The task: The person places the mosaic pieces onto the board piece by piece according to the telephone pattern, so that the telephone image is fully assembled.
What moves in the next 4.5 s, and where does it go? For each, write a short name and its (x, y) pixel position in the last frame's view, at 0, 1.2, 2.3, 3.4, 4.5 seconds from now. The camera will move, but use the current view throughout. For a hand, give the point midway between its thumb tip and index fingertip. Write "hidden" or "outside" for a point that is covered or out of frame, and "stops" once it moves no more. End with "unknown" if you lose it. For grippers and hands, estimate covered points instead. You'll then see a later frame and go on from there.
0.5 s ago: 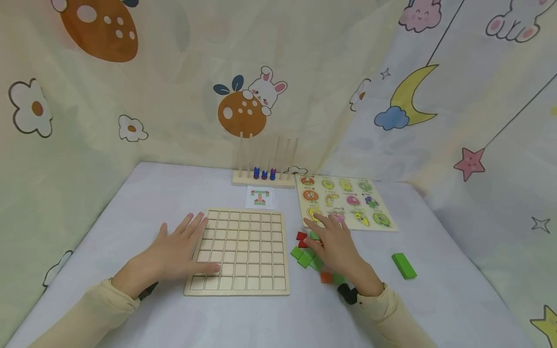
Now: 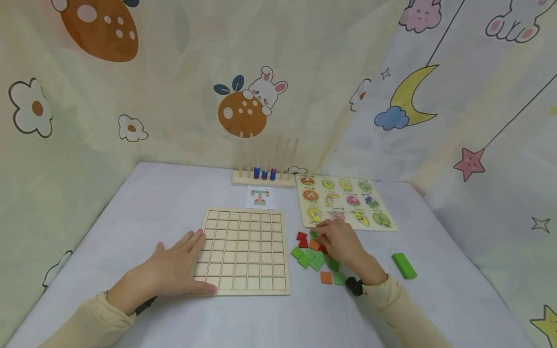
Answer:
light green square tile: (314, 235) (305, 233) (264, 236) stops
right hand: (317, 236) (306, 236) (266, 237) (266, 238) (303, 239)

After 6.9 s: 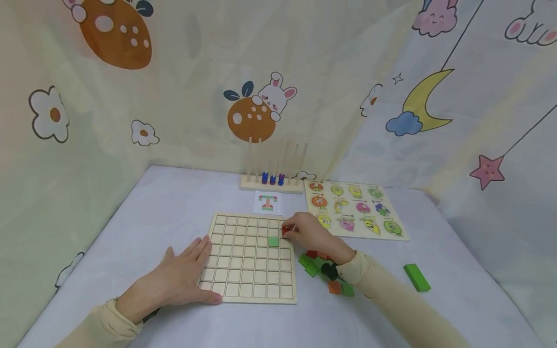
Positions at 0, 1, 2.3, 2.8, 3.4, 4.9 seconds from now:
red quarter-circle tile: (285, 229) (272, 232) stops
green square tile: (305, 261) (305, 261) (305, 261) (305, 261) (303, 260) (279, 238)
right hand: (285, 232) (271, 232) (312, 243) (319, 263) (303, 263) (280, 240)

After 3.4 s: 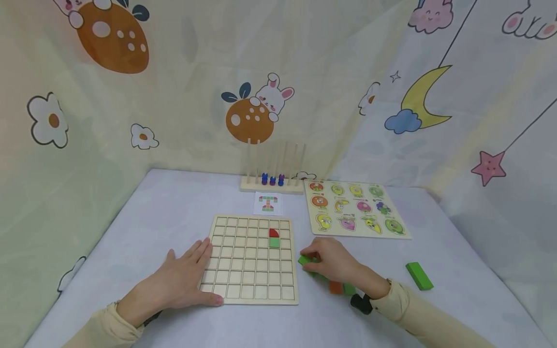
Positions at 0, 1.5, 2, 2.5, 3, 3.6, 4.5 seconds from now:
green square tile: (304, 260) (279, 239) (264, 229) stops
right hand: (303, 263) (280, 241) (264, 230) (262, 235) (262, 235) (294, 234) (314, 271)

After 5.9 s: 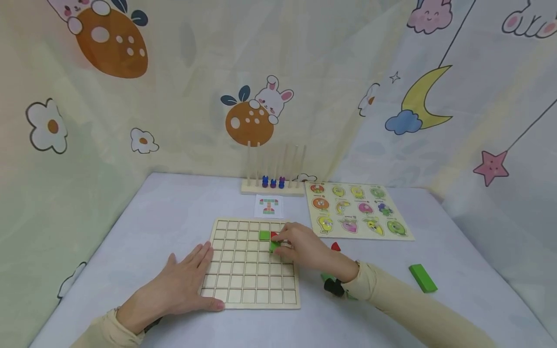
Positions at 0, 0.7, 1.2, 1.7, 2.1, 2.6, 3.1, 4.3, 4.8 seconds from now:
green square tile: (274, 246) (251, 230) (254, 235) stops
light green square tile: (324, 264) (324, 264) (324, 264) (324, 264) (324, 264) (324, 264) (323, 265) (315, 265) (291, 252)
right hand: (274, 248) (249, 232) (252, 238) (252, 238) (270, 232) (319, 251) (324, 268) (316, 269) (292, 253)

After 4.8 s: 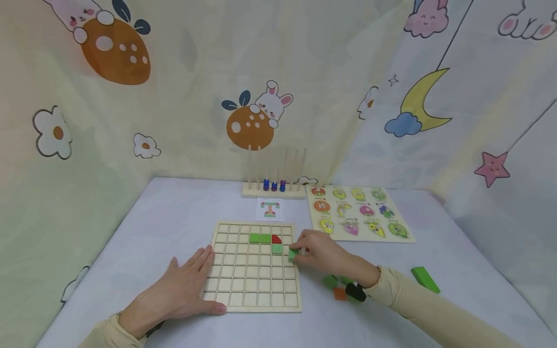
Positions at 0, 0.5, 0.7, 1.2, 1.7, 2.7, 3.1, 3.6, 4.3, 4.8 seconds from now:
light green square tile: (292, 254) (254, 238) (245, 232) (243, 238) stops
red quarter-circle tile: (316, 256) (316, 256) (316, 256) (316, 256) (316, 256) (316, 256) (316, 256) (316, 256) (287, 250) (240, 231)
right hand: (293, 256) (256, 240) (245, 235) (242, 240) (242, 240) (290, 241) (315, 259) (316, 260) (287, 252) (240, 235)

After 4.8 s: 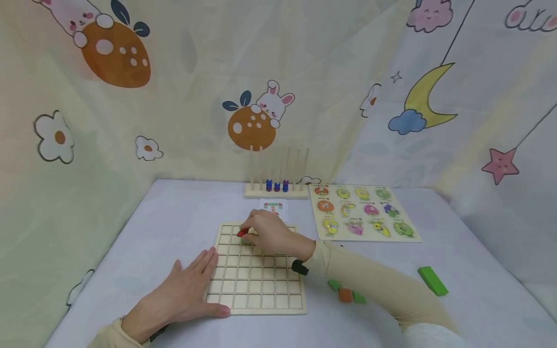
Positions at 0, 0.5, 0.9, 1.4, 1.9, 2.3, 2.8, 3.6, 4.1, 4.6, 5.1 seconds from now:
red quarter-circle tile: (243, 232) (236, 236) stops
right hand: (243, 237) (234, 239) (234, 242) (234, 243) (235, 242) (260, 236) (307, 245) (350, 264) (342, 275) (341, 281) (339, 281)

